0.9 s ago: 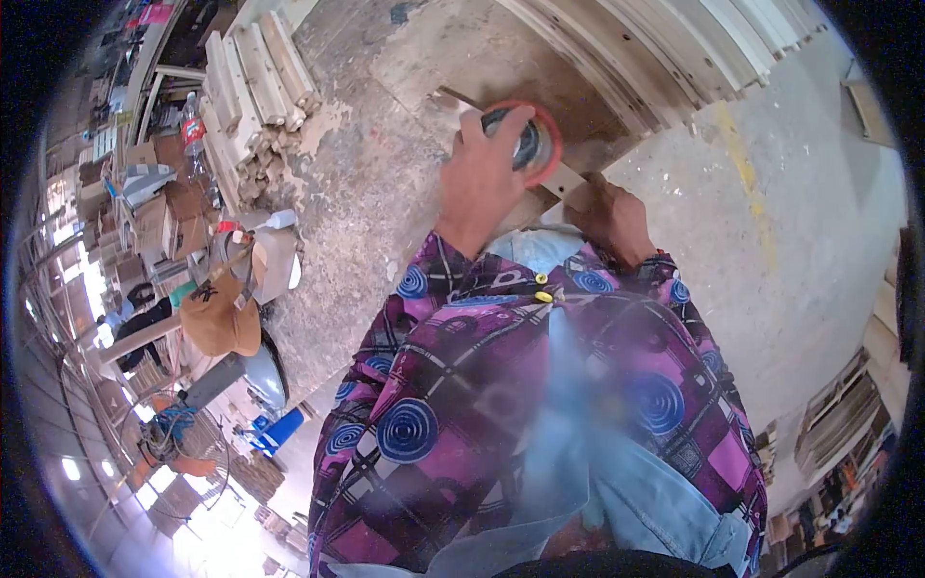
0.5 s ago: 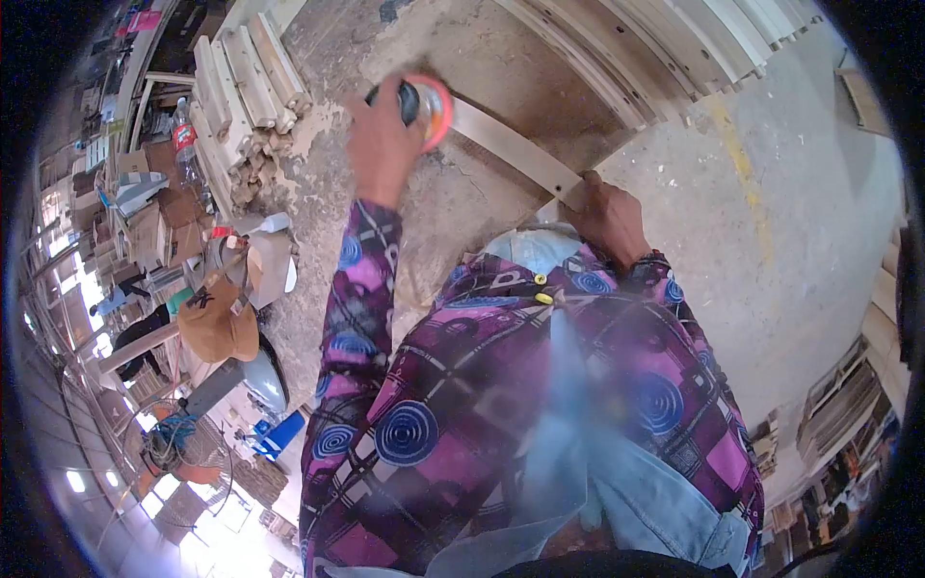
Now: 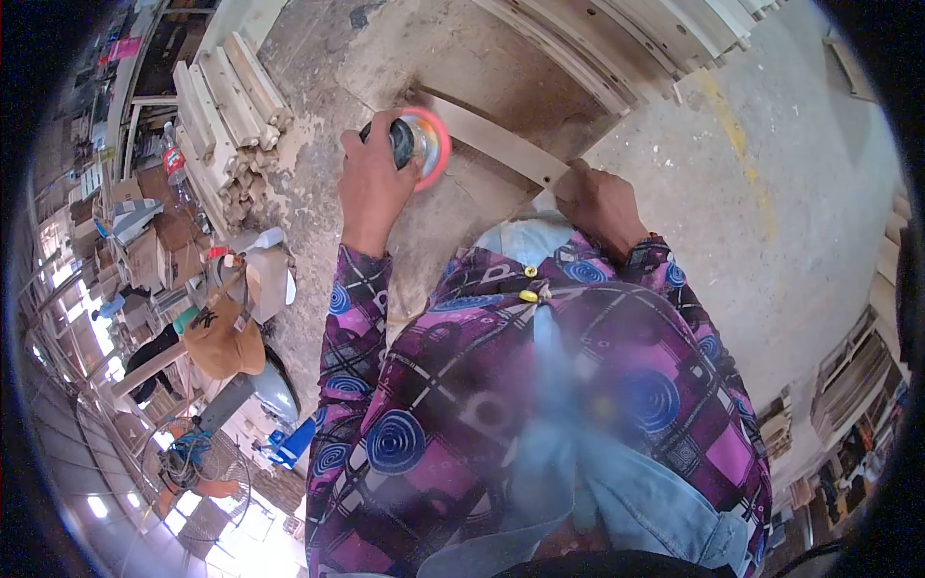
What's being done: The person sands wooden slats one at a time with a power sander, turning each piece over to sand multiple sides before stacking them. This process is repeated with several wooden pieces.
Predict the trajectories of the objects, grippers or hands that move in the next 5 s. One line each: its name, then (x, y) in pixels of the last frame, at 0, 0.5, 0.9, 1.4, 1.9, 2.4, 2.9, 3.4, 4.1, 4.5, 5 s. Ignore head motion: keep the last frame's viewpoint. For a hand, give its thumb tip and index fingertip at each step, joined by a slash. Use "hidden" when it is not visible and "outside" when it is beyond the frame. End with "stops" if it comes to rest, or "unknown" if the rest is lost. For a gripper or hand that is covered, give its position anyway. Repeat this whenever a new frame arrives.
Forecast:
orbital sander with orange pad: (412, 146) (402, 137) (399, 142) (394, 129) (461, 130) (416, 103) (389, 94) (386, 136) (399, 150) (402, 153) (382, 153)
left hand: (414, 157)/(393, 111) (404, 154)/(385, 107) (398, 152)/(381, 105) (396, 143)/(380, 99) (464, 153)/(457, 105) (413, 116)/(394, 71) (393, 107)/(367, 65) (385, 147)/(362, 102) (399, 164)/(378, 120) (403, 165)/(381, 120) (383, 164)/(364, 117)

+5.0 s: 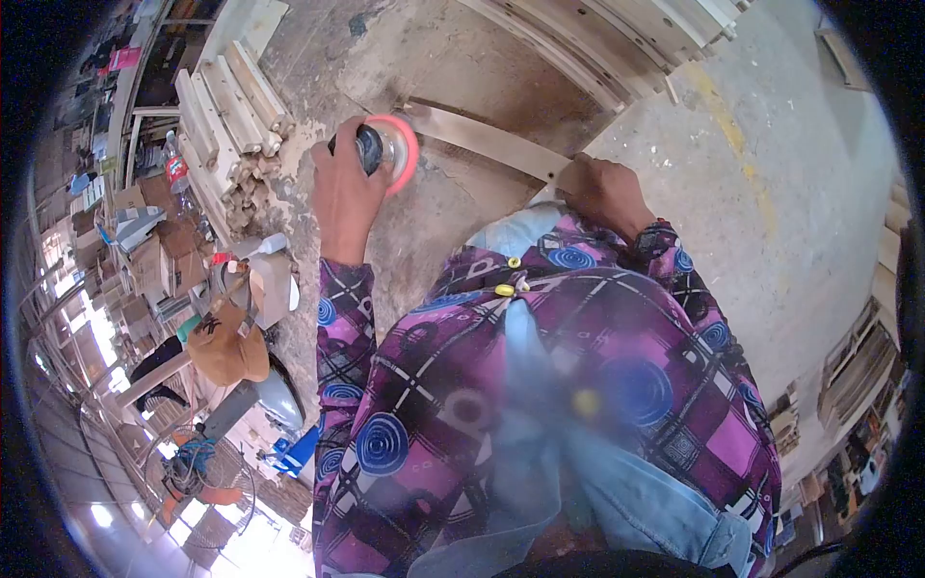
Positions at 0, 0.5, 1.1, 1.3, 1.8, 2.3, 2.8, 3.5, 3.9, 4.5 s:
orbital sander with orange pad: (380, 153) (517, 161) (528, 158) (560, 167) (572, 167) (574, 165) (558, 169) (568, 172) (570, 171) (510, 168)
curved pale wooden slat: (488, 142) (489, 144) (519, 153) (516, 153) (519, 150) (520, 150) (513, 148) (512, 151) stops
left hand: (381, 164)/(362, 119) (501, 185)/(520, 128) (510, 181)/(542, 133) (541, 194)/(578, 149) (551, 189)/(591, 151) (555, 191)/(593, 150) (542, 195)/(576, 154) (556, 193)/(595, 158) (560, 188)/(597, 163) (504, 195)/(529, 149)
right hand: (567, 189)/(578, 171) (565, 188)/(573, 170) (624, 143)/(566, 164) (630, 137)/(562, 158) (634, 136)/(561, 155) (639, 138)/(563, 156) (640, 141)/(563, 159) (646, 142)/(571, 158) (644, 142)/(567, 159) (639, 138)/(561, 162)

